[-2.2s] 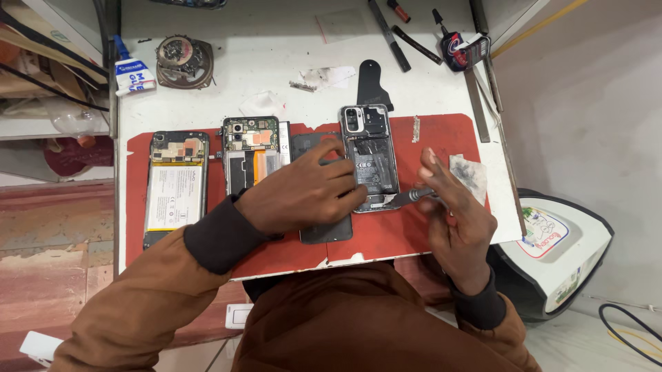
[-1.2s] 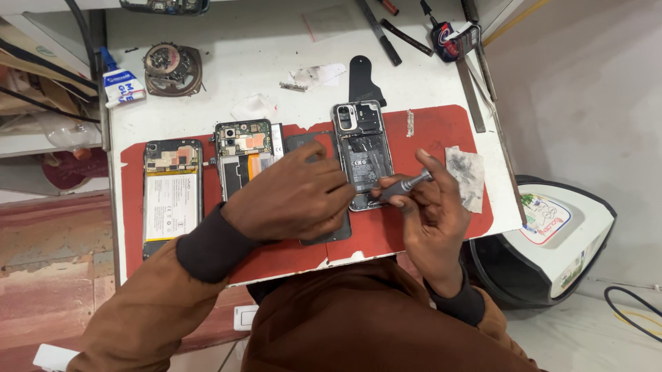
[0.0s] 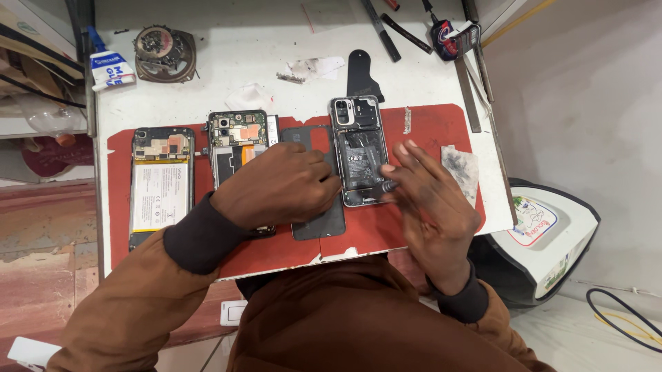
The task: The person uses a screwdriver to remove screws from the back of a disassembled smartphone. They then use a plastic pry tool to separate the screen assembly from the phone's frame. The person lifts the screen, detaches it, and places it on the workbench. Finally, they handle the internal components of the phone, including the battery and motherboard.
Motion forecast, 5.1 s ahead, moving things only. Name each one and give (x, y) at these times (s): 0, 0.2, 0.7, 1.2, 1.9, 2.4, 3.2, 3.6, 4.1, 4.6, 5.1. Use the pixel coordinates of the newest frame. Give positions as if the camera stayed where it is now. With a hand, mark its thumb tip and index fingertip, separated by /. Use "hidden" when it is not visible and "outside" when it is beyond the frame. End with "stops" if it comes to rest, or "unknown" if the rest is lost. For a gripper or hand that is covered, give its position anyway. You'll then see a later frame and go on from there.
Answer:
silver precision screwdriver: (391, 186) (393, 187) (385, 192) (386, 191) (385, 194) (387, 196) (403, 185) stops
left hand: (330, 190)/(311, 189) (331, 191)/(316, 188) (328, 185)/(335, 171) (337, 193)/(330, 173) (330, 190)/(354, 172) (332, 189)/(338, 178) (349, 198)/(353, 190) (346, 203)/(334, 193) stops
right hand: (397, 189)/(390, 165) (408, 187)/(396, 160) (416, 195)/(391, 166) (396, 199)/(397, 167) (401, 202)/(399, 168) (398, 202)/(403, 172) (399, 188)/(444, 147) (397, 184)/(425, 140) (399, 183)/(429, 141) (401, 184)/(431, 144) (399, 185)/(424, 145)

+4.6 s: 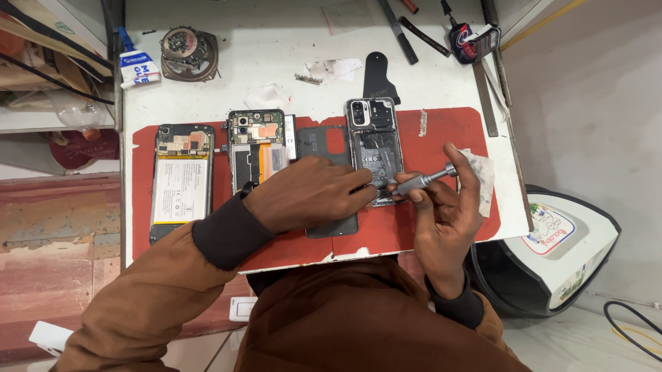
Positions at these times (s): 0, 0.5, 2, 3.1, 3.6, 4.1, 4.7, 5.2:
silver precision screwdriver: (418, 183) (414, 183) (430, 178) (385, 177) (372, 183) (374, 175) (369, 178) (363, 183)
left hand: (355, 199)/(353, 194) (357, 198)/(353, 193) (376, 196)/(376, 189) (332, 186)/(321, 177) (335, 200)/(328, 184) (351, 196)/(346, 185) (357, 195)/(344, 176) (346, 192)/(343, 172)
right hand: (415, 186)/(448, 146) (413, 187)/(441, 148) (429, 179)/(463, 142) (389, 179)/(403, 140) (378, 177)/(365, 160) (390, 177)/(372, 155) (363, 187)/(362, 162) (359, 186)/(352, 167)

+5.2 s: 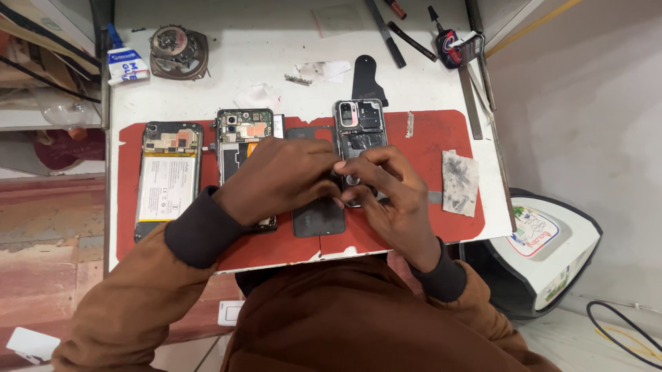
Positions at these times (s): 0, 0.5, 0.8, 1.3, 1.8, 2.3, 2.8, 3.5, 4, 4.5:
silver precision screwdriver: (352, 180) (348, 183) (352, 179) (357, 173) (362, 179) (362, 183) (374, 179) (362, 180) (358, 181) (364, 182)
left hand: (335, 190)/(332, 170) (335, 187)/(337, 158) (339, 194)/(339, 174) (337, 196)/(343, 179) (338, 197)/(343, 186) (343, 199)/(344, 190) (339, 197)/(349, 180) (337, 193)/(347, 180) (327, 181)/(340, 178) (336, 193)/(346, 182)
right hand: (348, 184)/(341, 164) (379, 187)/(339, 172) (390, 189)/(349, 164) (395, 176)/(359, 138) (384, 183)/(369, 154) (400, 186)/(372, 151) (378, 184)/(387, 148) (402, 177)/(367, 149) (375, 181)/(358, 154) (367, 188)/(374, 153)

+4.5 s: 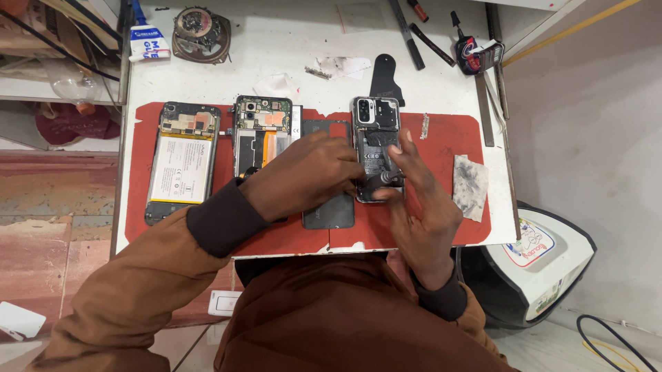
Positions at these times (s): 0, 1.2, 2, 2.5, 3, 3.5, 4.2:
silver precision screwdriver: (382, 180) (453, 94) (425, 90) (422, 107) stops
small phone camera cover: (366, 111) (366, 111) (366, 111) (370, 111) (371, 97) (372, 82) (347, 62)
left hand: (350, 189)/(361, 178) (333, 196)/(322, 187) (351, 130)/(342, 120) (366, 125)/(359, 104) (373, 125)/(367, 122) (363, 87)/(385, 70) (345, 59)/(348, 46)
right hand: (383, 187)/(397, 151) (450, 95)/(486, 41) (412, 92)/(432, 48) (386, 135)/(406, 66) (389, 138)/(404, 71) (388, 137)/(402, 71) (386, 139)/(398, 75)

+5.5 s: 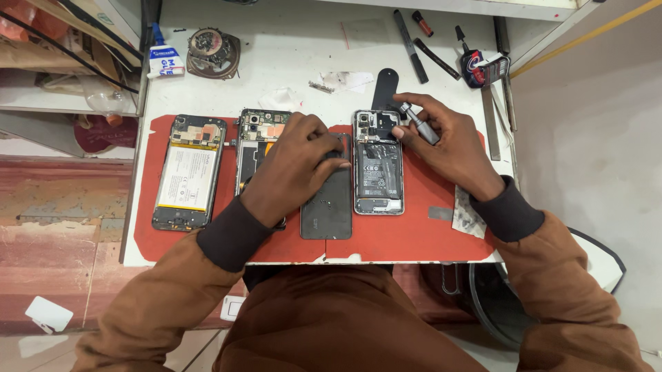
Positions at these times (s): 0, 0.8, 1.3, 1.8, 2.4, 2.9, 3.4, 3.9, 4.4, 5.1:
silver precision screwdriver: (422, 126) (424, 128) (438, 120) (424, 119) (422, 120) (435, 129) (405, 174) (400, 181) (386, 185) (385, 188)
left hand: (348, 168)/(339, 151) (343, 164)/(339, 135) (341, 167)/(336, 137) (338, 165)/(333, 134) (352, 191)/(349, 167) (371, 223)/(367, 196) (371, 216)/(367, 186) stops
right hand: (394, 134)/(395, 99) (396, 133)/(397, 99) (420, 114)/(423, 104) (412, 126)/(417, 107) (411, 129)/(417, 109) (433, 135)/(423, 108) (417, 165)/(416, 132) (419, 177)/(417, 138) (368, 199)/(377, 161) (382, 199)/(369, 181)

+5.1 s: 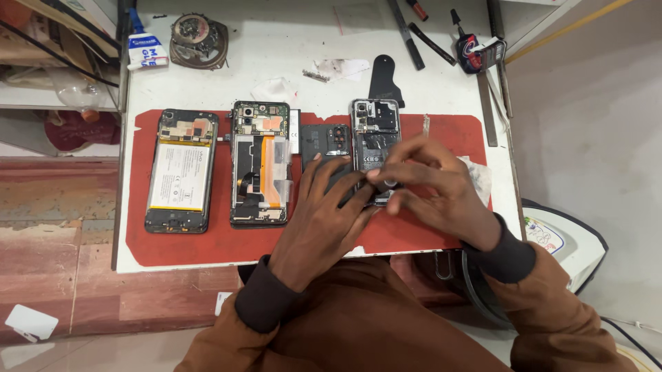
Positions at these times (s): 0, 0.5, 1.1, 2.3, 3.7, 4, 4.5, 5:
silver precision screwdriver: (390, 182) (392, 178) (393, 173) (394, 184) (417, 169) (417, 169) hidden hidden
opened silver smartphone with black battery: (376, 151) (376, 151) (376, 151) (376, 151) (376, 151) (380, 156) (400, 155) (399, 182)
left hand: (373, 213)/(371, 182) (373, 212)/(370, 185) (372, 213)/(369, 188) (370, 214)/(367, 186) (376, 224)/(371, 209) (371, 211)/(366, 176) (383, 201)/(371, 163) (380, 170)/(376, 153)
right hand: (386, 193)/(373, 176) (414, 181)/(380, 175) (416, 170)/(396, 133) (411, 186)/(403, 146) (390, 138)/(390, 96) (378, 145)/(391, 97) (411, 162)/(439, 79) (414, 195)/(446, 109)

